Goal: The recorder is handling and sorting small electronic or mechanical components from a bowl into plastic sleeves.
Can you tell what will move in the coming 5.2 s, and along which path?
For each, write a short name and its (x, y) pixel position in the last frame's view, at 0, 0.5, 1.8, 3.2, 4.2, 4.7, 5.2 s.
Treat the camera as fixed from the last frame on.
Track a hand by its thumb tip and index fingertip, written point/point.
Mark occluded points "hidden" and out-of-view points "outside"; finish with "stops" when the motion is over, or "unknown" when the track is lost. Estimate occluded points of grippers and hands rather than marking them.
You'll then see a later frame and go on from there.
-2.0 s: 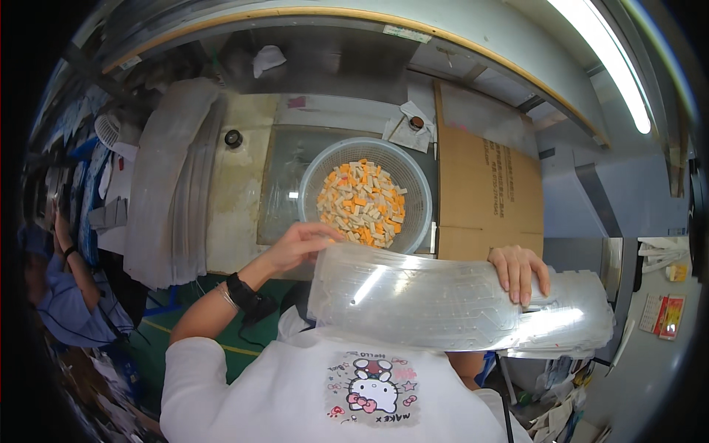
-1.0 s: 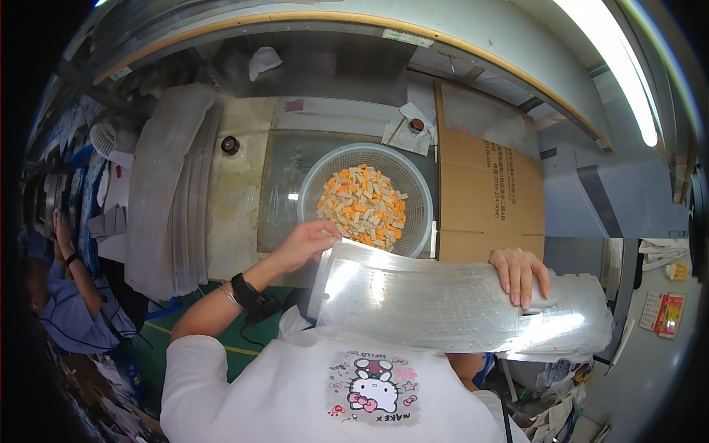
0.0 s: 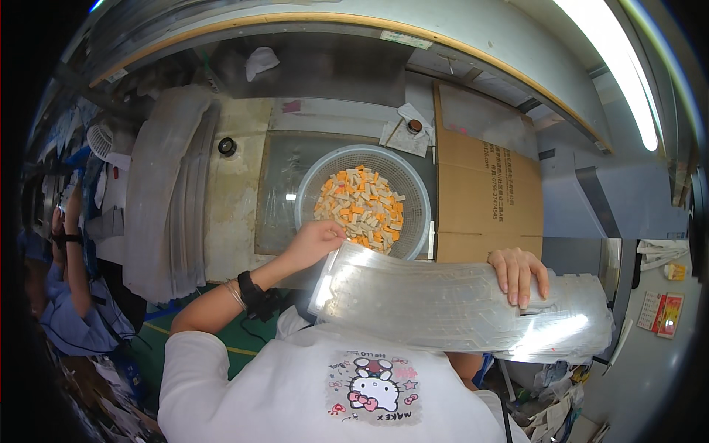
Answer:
stack of long translucent slotted plastic sheets: (443, 307) (444, 308) (418, 308) (353, 253) (350, 230) stops
left hand: (341, 241)/(343, 238) (334, 222)/(341, 231) (332, 291)/(339, 294) (270, 248)/(269, 239) (264, 216)/(257, 198) (284, 263)/(265, 223) (259, 232)/(259, 219)
right hand: (534, 294)/(545, 296) (532, 297)/(545, 299) (497, 282)/(499, 277) (438, 250)/(439, 235) (439, 222)/(441, 219) (436, 225)/(441, 226) (433, 231)/(439, 228)

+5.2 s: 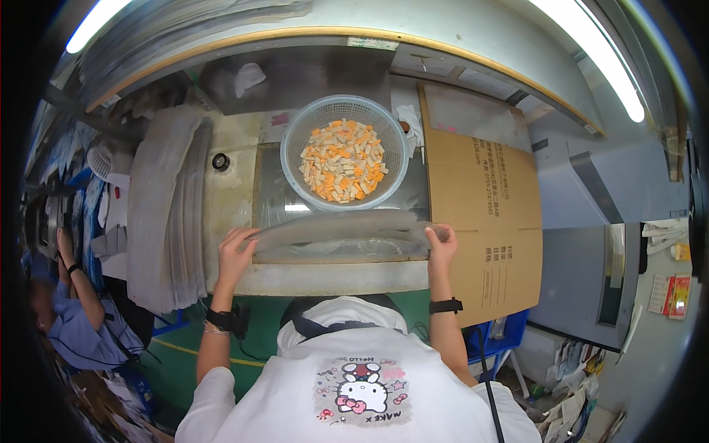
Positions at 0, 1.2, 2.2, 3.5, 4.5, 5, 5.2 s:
stack of long translucent slotted plastic sheets: (342, 231) (341, 232) (340, 252) (341, 251) (319, 266) (332, 264) (334, 263)
left hand: (254, 242)/(253, 230) (263, 253)/(262, 237) (236, 258)/(239, 248) (249, 238)/(267, 238) (238, 298)/(239, 293) (263, 274)/(260, 260) (273, 254)/(255, 227)
right hand: (427, 230)/(433, 227) (418, 237)/(422, 220) (447, 235)/(449, 227) (426, 226)/(422, 224) (422, 236)/(418, 228) (406, 250)/(407, 245) (406, 252)/(408, 247)

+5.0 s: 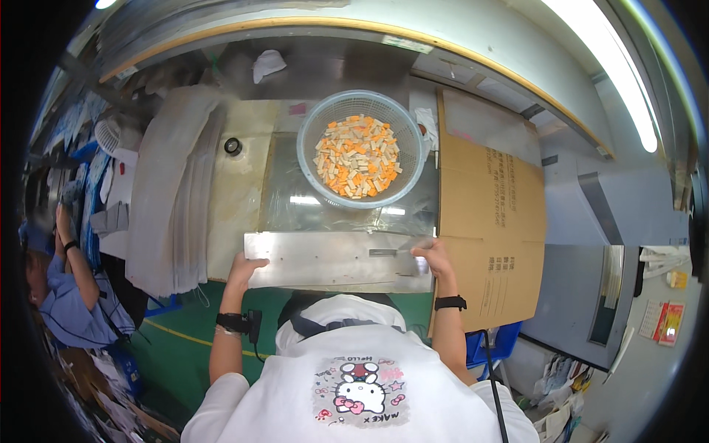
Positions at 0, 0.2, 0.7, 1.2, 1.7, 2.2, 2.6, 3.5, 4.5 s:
stack of long translucent slotted plastic sheets: (338, 259) (343, 258) (342, 259) (346, 262) (344, 261) (340, 264) (337, 258) (332, 261) (272, 272)
left hand: (267, 263)/(265, 248) (280, 243)/(264, 215) (357, 248)/(360, 230) (355, 246)/(356, 231) (358, 245)/(360, 238) (359, 245)/(361, 234) (335, 244)/(333, 224) (256, 237)/(260, 249) (218, 310)/(212, 297)
right hand: (412, 253)/(414, 247) (412, 254)/(414, 249) (410, 253)/(413, 250) (408, 251)/(411, 243) (387, 224)/(384, 217) (381, 228)/(379, 225) (402, 185)/(410, 166) (416, 243)/(420, 245) (394, 232)/(390, 226)

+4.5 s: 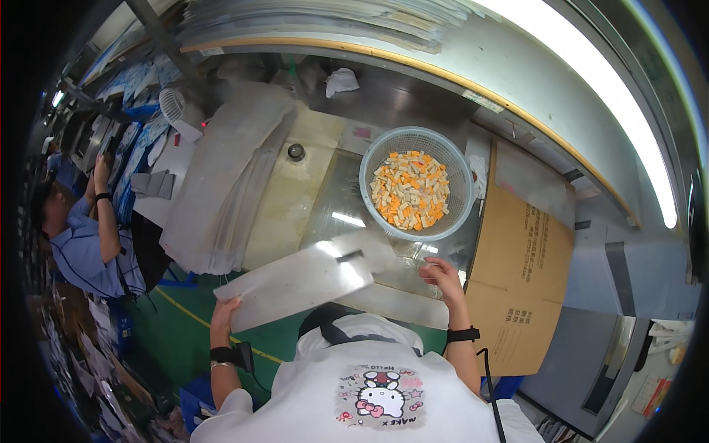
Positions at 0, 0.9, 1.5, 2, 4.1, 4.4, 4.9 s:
stack of long translucent slotted plastic sheets: (307, 279) (309, 222) stops
small dark round bottle: (296, 152) (296, 152) (298, 150) (325, 108) (327, 99) stops
left hand: (240, 300)/(236, 287) (263, 273)/(233, 270) (304, 159)/(301, 143) (330, 115)/(325, 101) unknown
right hand: (428, 267)/(425, 261) (435, 282)/(431, 279) (451, 298)/(447, 295) (455, 309)/(452, 304) (436, 284)/(429, 273) (439, 292)/(434, 281) (427, 288)/(423, 276)

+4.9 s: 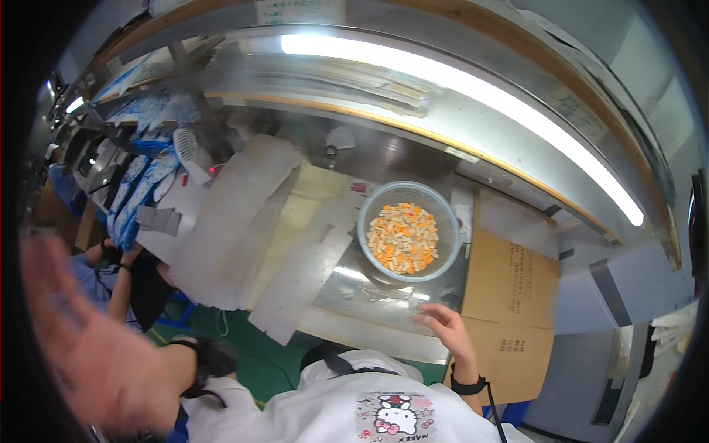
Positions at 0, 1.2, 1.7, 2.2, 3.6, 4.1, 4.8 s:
stack of long translucent slotted plastic sheets: (307, 269) (303, 265) (296, 249) stops
left hand: (117, 382)/(38, 291) (267, 325)/(263, 310) (274, 326)/(271, 313) (264, 325)/(263, 329) (260, 297)/(257, 296) (257, 301)/(258, 299) (265, 330)/(261, 328)
right hand: (424, 320)/(419, 311) (438, 312)/(433, 304) (441, 312)/(436, 305) (462, 323)/(460, 316) (604, 393)/(612, 381) (515, 305)/(517, 306) (485, 228)/(496, 224)

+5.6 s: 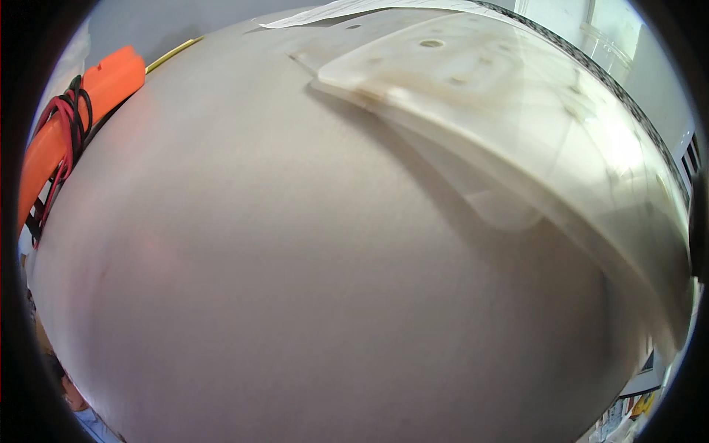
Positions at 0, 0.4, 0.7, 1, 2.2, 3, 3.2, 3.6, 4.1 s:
wide translucent plastic sheet with pink mark: hidden hidden hidden hidden hidden (482, 262) (476, 289) (440, 355) (430, 360)
left hand: outside outside outside outside outside outside/(257, 438) (305, 420)/(299, 402) (372, 368)/(386, 370) (380, 388)/(380, 371)
right hand: (433, 256)/(442, 249) (434, 251)/(442, 245) (434, 242)/(439, 237) (433, 240)/(438, 235) (429, 246)/(431, 245) (448, 290)/(446, 280) (442, 336)/(438, 326) (392, 404)/(384, 392) (430, 406)/(429, 401)

